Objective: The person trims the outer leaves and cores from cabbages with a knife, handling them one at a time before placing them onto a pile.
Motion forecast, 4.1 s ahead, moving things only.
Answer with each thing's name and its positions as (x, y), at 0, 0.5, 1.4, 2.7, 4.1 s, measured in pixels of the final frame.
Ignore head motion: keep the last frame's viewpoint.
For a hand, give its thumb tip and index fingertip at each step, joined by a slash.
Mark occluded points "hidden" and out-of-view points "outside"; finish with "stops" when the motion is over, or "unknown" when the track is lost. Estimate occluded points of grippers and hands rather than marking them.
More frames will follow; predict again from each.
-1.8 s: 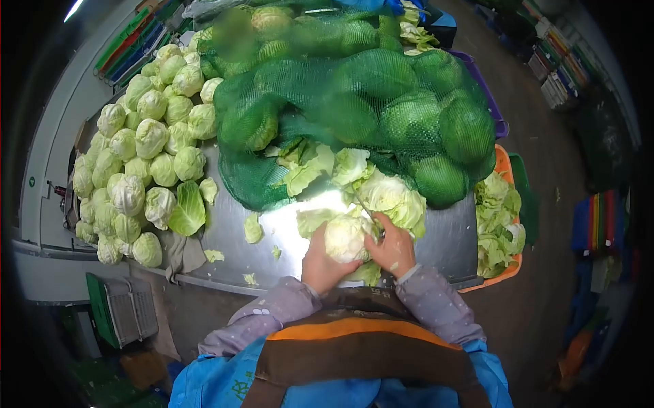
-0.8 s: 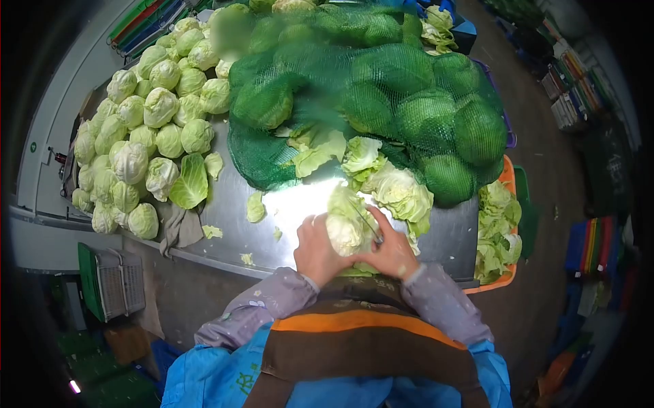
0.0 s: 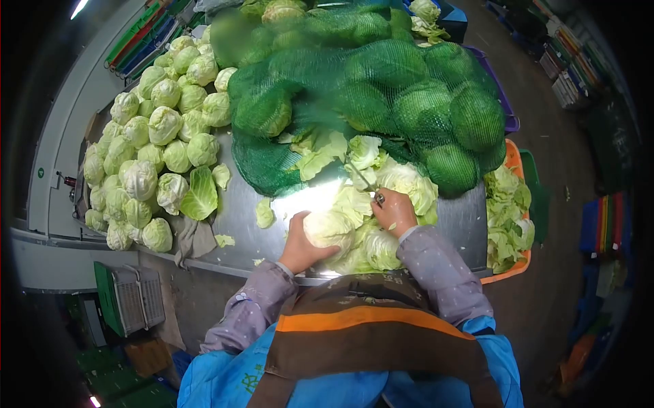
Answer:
curved knife: (366, 184) (353, 198) (311, 242) (354, 222) (359, 207)
pale green cabbage: (328, 232) (299, 243) (302, 226) (352, 232) (350, 231)
left hand: (336, 250)/(309, 214) (288, 253)/(290, 225) (266, 220)/(311, 211) (368, 249)/(338, 214) (365, 252)/(331, 209)
right hand: (370, 206)/(374, 197) (357, 231)/(360, 212) (332, 246)/(333, 211) (375, 235)/(382, 216) (348, 226)/(354, 214)

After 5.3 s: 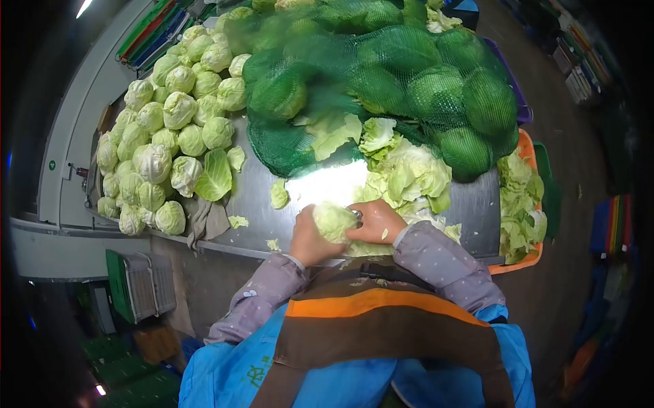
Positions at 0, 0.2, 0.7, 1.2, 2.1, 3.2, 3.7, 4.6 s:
curved knife: (356, 216) (354, 203) (366, 156) (392, 156) (350, 185) (426, 211) (414, 208) (387, 200)
pale green cabbage: (333, 221) (334, 223) (309, 218) (320, 211) (121, 154) (133, 142) stops
heap of loose cabbage leaves: (411, 178) (411, 178) (411, 178) (411, 178) (411, 178) (473, 206) (521, 203) (521, 203)
left hand: (344, 246)/(314, 205) (342, 242)/(311, 208) (274, 207)/(321, 200) (277, 198)/(319, 188) (119, 148)/(118, 158) (315, 192)/(315, 176) (377, 113)/(367, 96) (363, 232)/(342, 191)
right hand: (346, 232)/(350, 214) (363, 217)/(368, 211) (364, 220)/(350, 170) (355, 214)/(355, 174) (347, 215)/(347, 201) (437, 230)/(439, 205) (495, 237)/(496, 223) (379, 214)/(386, 192)

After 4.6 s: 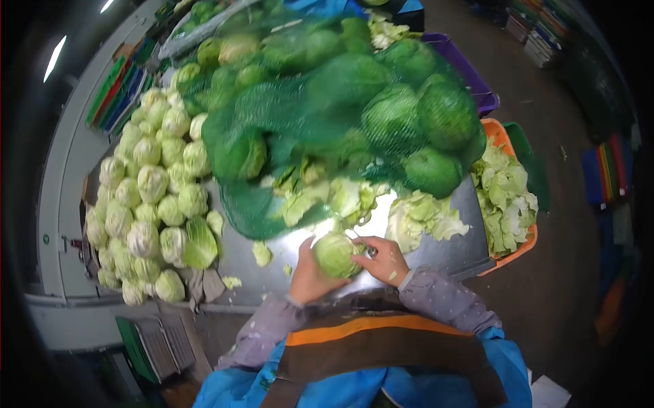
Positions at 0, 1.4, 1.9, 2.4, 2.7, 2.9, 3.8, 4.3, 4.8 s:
curved knife: (362, 243) (358, 218) (364, 235) (398, 190) (357, 245) (357, 244) (356, 237) (356, 233) (354, 254)
pale green cabbage: (336, 254) (353, 259) (351, 252) (330, 268) (340, 251) (350, 250) (337, 266) (340, 266) (347, 256)
left hand: (345, 276)/(318, 241) (366, 276)/(329, 234) (367, 270)/(324, 226) (334, 272)/(305, 255) (353, 274)/(315, 237) (366, 271)/(329, 235) (351, 288)/(320, 258) (314, 268)/(306, 276) (364, 274)/(327, 234)
right hand: (356, 259)/(359, 235) (355, 253)/(358, 226) (367, 244)/(366, 228) (379, 224)/(389, 200) (359, 261)/(362, 232) (369, 252)/(371, 233) (375, 232)/(379, 223) (348, 279)/(353, 243) (367, 263)/(369, 234)

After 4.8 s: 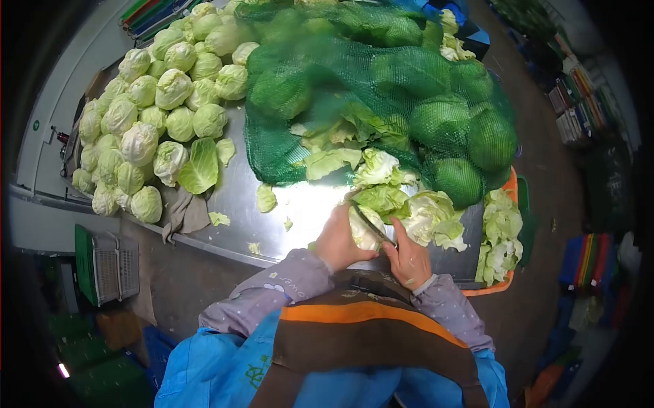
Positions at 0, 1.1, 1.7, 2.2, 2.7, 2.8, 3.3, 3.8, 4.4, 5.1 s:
curved knife: (374, 227) (392, 211) (389, 214) (361, 218) (378, 202) (378, 203) (378, 206) (379, 217) (380, 228) (364, 231)
pale green cabbage: (365, 227) (336, 239) (357, 221) (355, 219) (349, 231) (342, 237) (348, 233) (356, 231) (358, 230) (346, 235)
left hand: (375, 251)/(352, 200) (339, 244)/(311, 234) (359, 253)/(338, 200) (366, 241)/(336, 198) (354, 254)/(327, 208) (348, 261)/(321, 216) (327, 234)/(314, 236) (359, 254)/(343, 201) (370, 250)/(338, 207) (355, 263)/(333, 215)
right hand: (385, 241)/(396, 213) (365, 240)/(378, 210) (370, 235)/(375, 198) (369, 232)/(378, 209) (373, 215)/(384, 204) (376, 212)/(386, 202) (356, 248)/(371, 211) (369, 244)/(368, 207) (376, 230)/(379, 220) (350, 250)/(360, 223)

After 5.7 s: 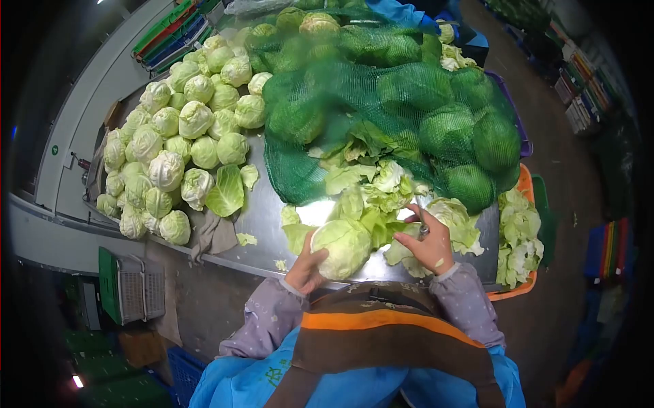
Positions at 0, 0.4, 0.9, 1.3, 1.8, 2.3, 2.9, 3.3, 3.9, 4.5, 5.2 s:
curved knife: (421, 216) (409, 188) (389, 202) (382, 242) (391, 227) (397, 214) (392, 212) (383, 221) (380, 220) (378, 219) (364, 218)
pale green cabbage: (340, 249) (335, 237) (365, 243) (379, 235) (377, 232) (377, 239) (378, 245) (348, 247) (299, 235) (170, 139) (136, 122)
left hand: (330, 253)/(328, 228) (309, 244)/(325, 215) (368, 282)/(330, 196) (389, 254)/(365, 216) (389, 251)/(364, 214) (378, 258)/(362, 215) (377, 270)/(366, 224) (359, 269)/(328, 231) (261, 224)/(301, 214) (154, 134)/(161, 144) (132, 140)/(124, 124)
right hand: (398, 236)/(408, 211) (409, 217)/(412, 196) (396, 223)/(378, 231) (397, 255)/(403, 229) (398, 239)/(403, 224) (396, 235)/(404, 226) (391, 233)/(393, 222) (373, 228)/(376, 219) (364, 238)/(364, 212) (376, 244)/(376, 237) (350, 232)/(356, 221)

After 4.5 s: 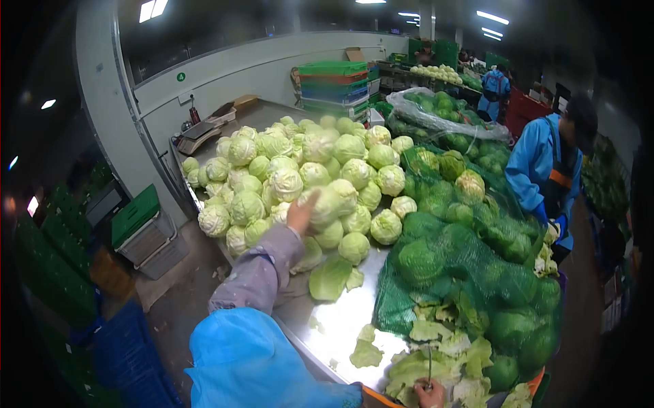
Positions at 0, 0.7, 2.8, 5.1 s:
curved knife: (429, 369) (429, 367) (477, 384) hidden
pale green cabbage: (321, 205) (290, 153) hidden hidden
leafy green cabbage: (420, 262) (420, 262) (442, 313) (431, 356)
left hand: (314, 192)/(306, 198) (276, 165)/(277, 143) (434, 311)/(426, 300) (419, 386)/(419, 352)
right hand: (416, 386)/(418, 381) (413, 372)/(420, 365) (461, 396)/(464, 391) (437, 372)/(453, 354)

